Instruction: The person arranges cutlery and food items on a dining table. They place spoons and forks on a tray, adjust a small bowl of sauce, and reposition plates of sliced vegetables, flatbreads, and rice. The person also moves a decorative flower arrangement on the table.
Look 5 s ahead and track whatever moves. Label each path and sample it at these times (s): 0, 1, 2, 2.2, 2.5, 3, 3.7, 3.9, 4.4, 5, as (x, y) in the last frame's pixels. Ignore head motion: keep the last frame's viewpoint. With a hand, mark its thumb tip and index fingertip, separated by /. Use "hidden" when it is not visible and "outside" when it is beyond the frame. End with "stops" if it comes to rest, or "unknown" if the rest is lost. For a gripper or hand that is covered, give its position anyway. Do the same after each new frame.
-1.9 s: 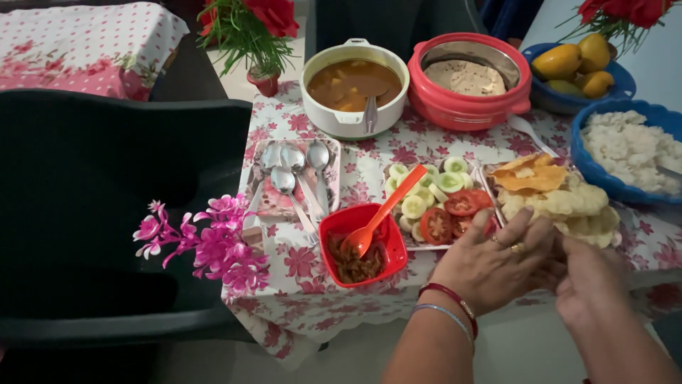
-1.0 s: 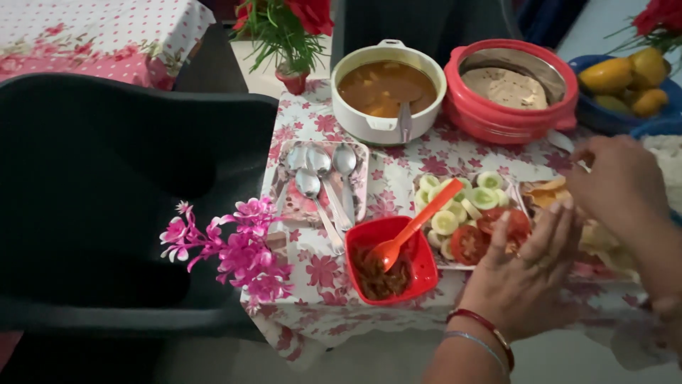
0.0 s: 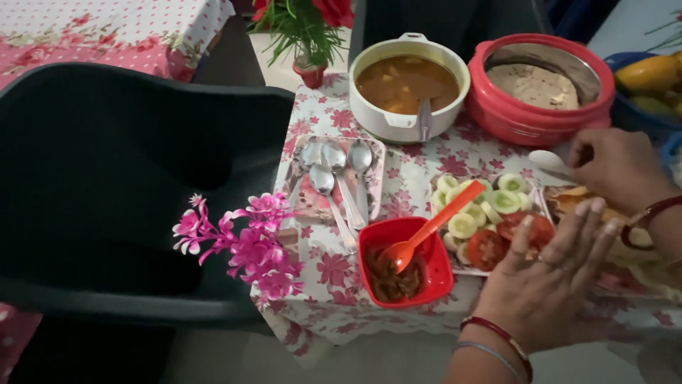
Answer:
white plastic spoon: (556, 165) (642, 286) outside outside outside outside (629, 78) (610, 71) (611, 62) (610, 56)
red casserole of flatbreads: (540, 89) (540, 89) (540, 89) (540, 89) (540, 89) (540, 89) (540, 89) (540, 89) (532, 78) (533, 67)
left hand: (627, 324)/(604, 221) (608, 335)/(611, 236) (612, 331)/(642, 248) (626, 331)/(650, 248) (644, 318)/outside (669, 144)/(671, 112) (548, 125)/(538, 108) (524, 118)/(475, 108) (522, 100)/(473, 107) (529, 82)/(472, 97)
right hand: (572, 171)/(577, 162) (616, 314)/(648, 315) (632, 254)/(623, 256) (638, 252)/(630, 251) (661, 236)/(650, 236) (632, 147)/(615, 151) (563, 122)/(561, 133) (554, 108)/(549, 121) (558, 101)/(561, 108) (564, 96)/(564, 102)

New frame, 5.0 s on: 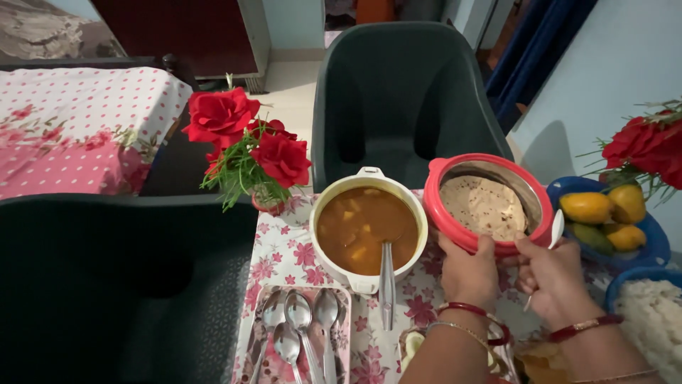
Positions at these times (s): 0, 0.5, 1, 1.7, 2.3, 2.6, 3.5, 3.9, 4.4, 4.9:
white plastic spoon: (556, 230) (550, 226) (518, 235) (430, 248) (435, 237) (437, 229) (473, 223) (484, 223) (437, 238) (432, 241)
white bowl of curry: (369, 231) (369, 231) (369, 231) (371, 225) (382, 221) (386, 215) (382, 216) (381, 213) (382, 213) (370, 217)
left hand: (487, 235)/(436, 230) (487, 232)/(440, 234) (473, 252)/(467, 254) (391, 269)/(320, 255) (360, 263)/(319, 252) (365, 251)/(322, 238) (366, 249)/(322, 237) (361, 246)/(321, 235) (380, 259)/(337, 235) (374, 267)/(350, 242)
right hand: (518, 236)/(519, 242) (519, 236)/(527, 240) (487, 252)/(482, 250) (407, 260)/(408, 273) (414, 252)/(417, 260) (416, 244)/(421, 251) (452, 239)/(480, 227) (468, 243)/(483, 237) (428, 255)/(440, 252) (423, 266)/(430, 254)

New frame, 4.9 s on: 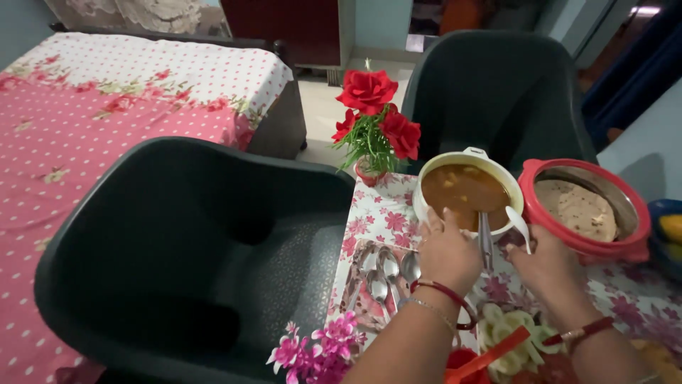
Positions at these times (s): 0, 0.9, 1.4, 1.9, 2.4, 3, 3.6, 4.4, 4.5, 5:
white plastic spoon: (519, 226) (657, 344) hidden hidden hidden outside outside (520, 335) (489, 324) (422, 320)
left hand: (464, 236)/(441, 214) outside/(600, 355) unknown
right hand: (507, 247)/(514, 238) (606, 363)/(597, 364) outside unknown

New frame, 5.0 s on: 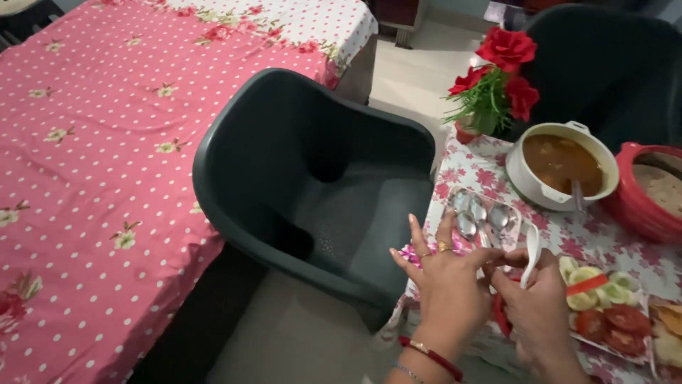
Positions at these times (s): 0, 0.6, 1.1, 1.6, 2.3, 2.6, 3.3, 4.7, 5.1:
white plastic spoon: (532, 254) (514, 249) (650, 256) outside outside outside outside outside (667, 254)
pink artificial flower sprig: (424, 252) (471, 250) (549, 231) outside outside outside outside (654, 236) (658, 259)
left hand: (487, 280)/(502, 257) (460, 258)/(457, 236) (525, 248)/(534, 225) outside outside outside (681, 260)/outside outside outside/(665, 280)
right hand: (495, 270)/(511, 255) (476, 265)/(489, 252) (580, 270)/(603, 244) outside outside outside (665, 268)/outside (679, 266)/(670, 260) (669, 290)/(653, 276)

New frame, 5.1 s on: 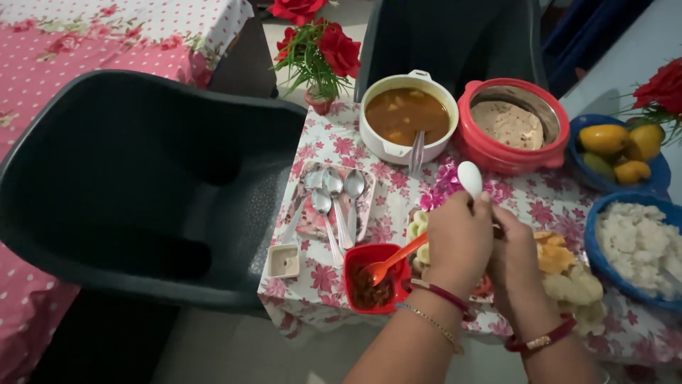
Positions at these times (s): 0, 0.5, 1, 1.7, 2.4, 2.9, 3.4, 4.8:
white plastic spoon: (471, 182) (434, 187) (422, 178) (463, 162) (465, 131) (421, 137) (354, 163) (321, 232)
pink artificial flower sprig: (456, 189) (456, 189) (456, 189) (447, 177) (480, 156) (467, 149) (379, 199) (321, 231)
left hand: (487, 195)/(476, 208) (445, 202)/(439, 210) (433, 202)/(424, 201) (466, 186)/(462, 183) (460, 165)/(458, 145) (492, 143)/(405, 121) (352, 208)/(330, 172) (320, 268)/(314, 232)
right hand: (477, 217)/(468, 207) (444, 225)/(442, 202) (445, 217)/(450, 199) (468, 178)/(469, 171) (486, 166)/(494, 155) (493, 154)/(493, 147) (437, 244)/(437, 220) (331, 255)/(340, 242)

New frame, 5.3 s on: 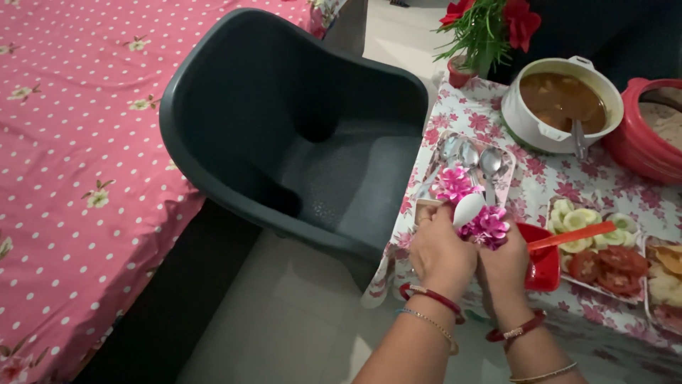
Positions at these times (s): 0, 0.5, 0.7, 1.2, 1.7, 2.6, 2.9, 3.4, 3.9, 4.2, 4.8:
white plastic spoon: (467, 210) (452, 196) (460, 205) (460, 203) (502, 187) (667, 165) (627, 162) (612, 164) (610, 167) (621, 172) (588, 182)
pink artificial flower sprig: (472, 206) (465, 191) (456, 188) (469, 191) (558, 157) outside outside outside outside outside outside
small square cream flower pot: (426, 211) (414, 197) (415, 188) hidden hidden hidden hidden hidden hidden hidden hidden
left hand: (471, 244)/(452, 207) (429, 203)/(422, 197) (438, 211)/(423, 197) (459, 222)/(430, 190) (497, 207)/(497, 176) outside (643, 192)/(633, 195) (637, 191)/(628, 194) (641, 189)/(663, 193) (654, 196)/outside (632, 208)/(667, 210)
right hand: (470, 238)/(482, 222) (465, 219)/(471, 207) (457, 215)/(465, 203) (458, 218)/(466, 204) (538, 190)/(558, 172) outside outside outside outside outside (679, 265)/(680, 239)

